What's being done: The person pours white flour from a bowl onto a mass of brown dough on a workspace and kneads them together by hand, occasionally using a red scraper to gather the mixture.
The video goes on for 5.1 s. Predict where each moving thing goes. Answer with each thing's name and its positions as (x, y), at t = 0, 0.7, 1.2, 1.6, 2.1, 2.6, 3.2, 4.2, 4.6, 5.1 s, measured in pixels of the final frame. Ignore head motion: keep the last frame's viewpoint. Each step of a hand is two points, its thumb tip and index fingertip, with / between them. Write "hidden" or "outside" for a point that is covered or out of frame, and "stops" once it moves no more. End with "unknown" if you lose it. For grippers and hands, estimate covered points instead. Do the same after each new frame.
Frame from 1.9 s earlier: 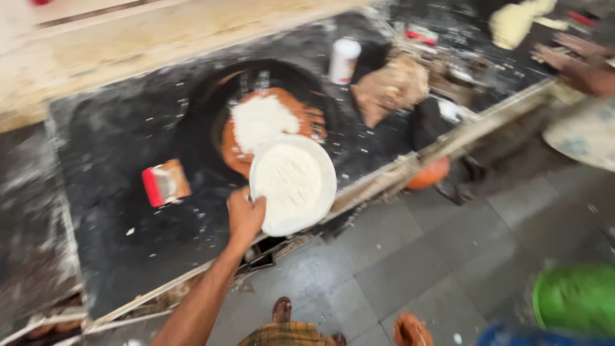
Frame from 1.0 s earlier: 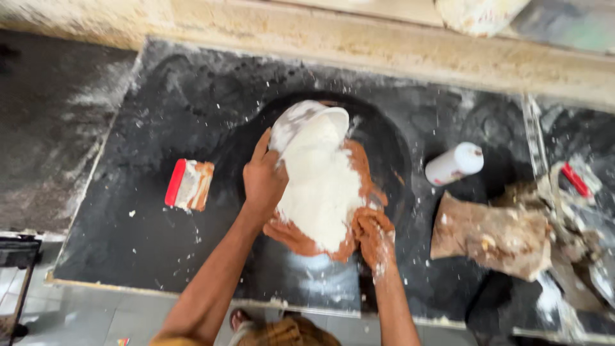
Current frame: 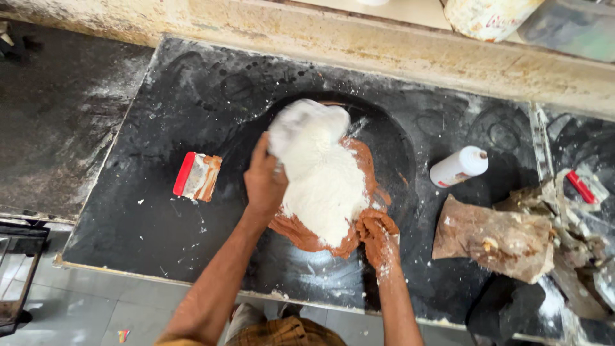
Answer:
white flour bowl: (307, 131) (245, 124) (204, 115) (203, 108) (181, 106) stops
left hand: (279, 160)/(276, 151) (216, 144)/(216, 141) (185, 133)/(187, 130) (184, 131)/(182, 126) (228, 167)/(212, 155) (312, 199)/(325, 169) (313, 191)/(320, 181) (309, 228)/(319, 199) (309, 187)/(314, 184) (304, 216)/(304, 212)
right hand: (366, 215)/(366, 210) (363, 228)/(365, 223) (317, 178)/(325, 160) (322, 192)/(328, 174) (338, 226)/(334, 184) (348, 218)/(335, 184) (349, 198)/(355, 177) (358, 229)/(340, 196) (351, 184)/(350, 174) (362, 203)/(353, 188)

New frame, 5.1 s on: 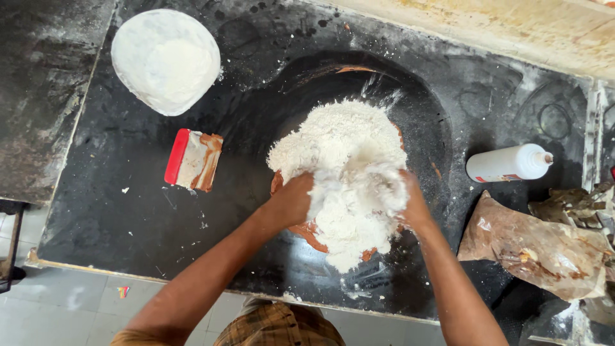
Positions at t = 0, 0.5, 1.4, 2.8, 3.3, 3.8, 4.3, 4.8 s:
left hand: (312, 203)/(312, 197) (318, 147)/(317, 120) (304, 224)/(306, 217) (303, 190)/(297, 166) (311, 242)/(308, 179) (314, 199)/(322, 171) (324, 184)/(327, 178) (310, 175)/(323, 159)
right hand: (380, 195)/(371, 176) (381, 141)/(389, 120) (369, 237)/(373, 216) (387, 196)/(394, 176) (369, 257)/(367, 236) (369, 216)/(371, 195) (397, 166)/(384, 165) (416, 178)/(412, 168)

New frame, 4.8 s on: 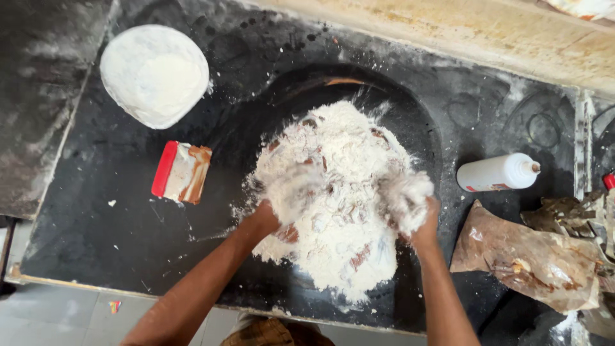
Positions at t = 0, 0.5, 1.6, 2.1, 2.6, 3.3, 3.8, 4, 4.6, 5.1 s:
right hand: (411, 192)/(407, 182) (383, 137)/(378, 129) (376, 230)/(370, 210) (367, 169)/(374, 166) (381, 237)/(379, 212) (367, 197)/(380, 182) (370, 191)/(370, 175) (392, 184)/(390, 180) (389, 140)/(397, 120) (368, 112)/(366, 101)

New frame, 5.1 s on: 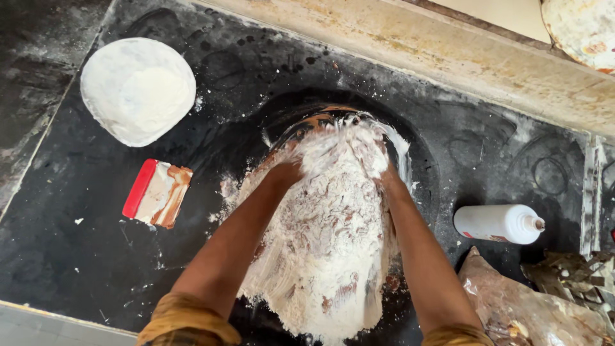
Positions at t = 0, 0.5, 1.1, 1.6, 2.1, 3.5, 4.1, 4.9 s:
left hand: (322, 169)/(318, 141) (310, 230)/(315, 199) (323, 203)/(330, 175) (317, 208)/(325, 183) (294, 214)/(290, 182) (319, 224)/(325, 200) (324, 199)/(333, 182) (317, 204)/(297, 151)
right hand: (363, 146)/(361, 134) (357, 236)/(353, 224) (362, 215)/(362, 206) (357, 205)/(358, 196) (387, 224)/(395, 209) (353, 251)/(352, 243) (366, 210)/(363, 204) (389, 202)/(410, 188)

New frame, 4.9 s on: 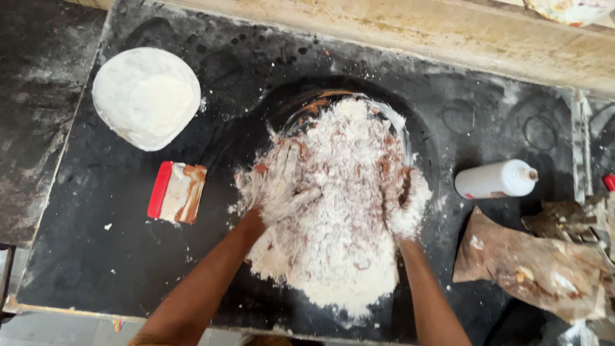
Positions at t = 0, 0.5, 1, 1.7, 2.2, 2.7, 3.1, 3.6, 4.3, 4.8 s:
brown dough with flour: (333, 207) (330, 202) (326, 225) (331, 218) (326, 209) (331, 217) (331, 214) (326, 209) (329, 214) (331, 205)
left hand: (319, 191)/(295, 142) (347, 141)/(341, 108) (331, 197)/(335, 161) (333, 212)/(343, 180) (334, 180)/(343, 152) (316, 250)/(339, 217) (313, 269)/(332, 235) (333, 190)/(340, 166) (316, 221)/(328, 202) (301, 169)/(283, 143)
right hand: (388, 184)/(407, 168) (362, 129)/(368, 121) (359, 204)/(360, 187) (356, 212)/(354, 192) (358, 189)/(356, 166) (361, 255)/(360, 213) (338, 279)/(356, 223) (347, 201)/(358, 177) (369, 214)/(363, 210) (392, 180)/(403, 165)

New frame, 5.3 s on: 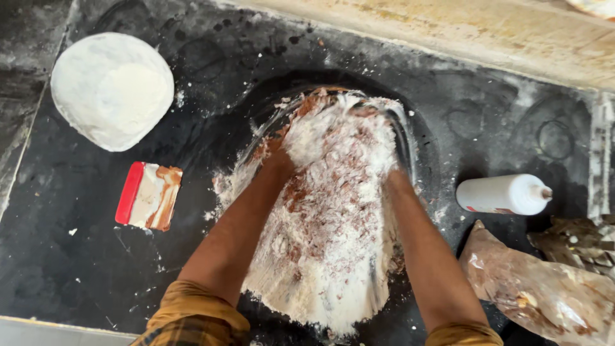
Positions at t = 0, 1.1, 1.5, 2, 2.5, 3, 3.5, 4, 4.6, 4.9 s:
brown dough with flour: (320, 206) (317, 227) (322, 217) (321, 212) (324, 212) (324, 214) (325, 209) stops
left hand: (344, 146)/(326, 106) (324, 231)/(321, 181) (332, 183)/(329, 140) (304, 234)/(314, 192) (324, 215)/(336, 168) (311, 304)/(322, 237) (333, 196)/(338, 153) (321, 213)/(330, 182) (297, 183)/(290, 164) (312, 156)/(284, 125)
right hand: (354, 134)/(353, 116) (349, 215)/(346, 197) (357, 172)/(353, 154) (372, 218)/(358, 199) (359, 183)/(371, 163) (330, 281)/(335, 257) (345, 186)/(352, 174) (363, 211)/(364, 201) (403, 209)/(412, 193) (384, 160)/(403, 141)

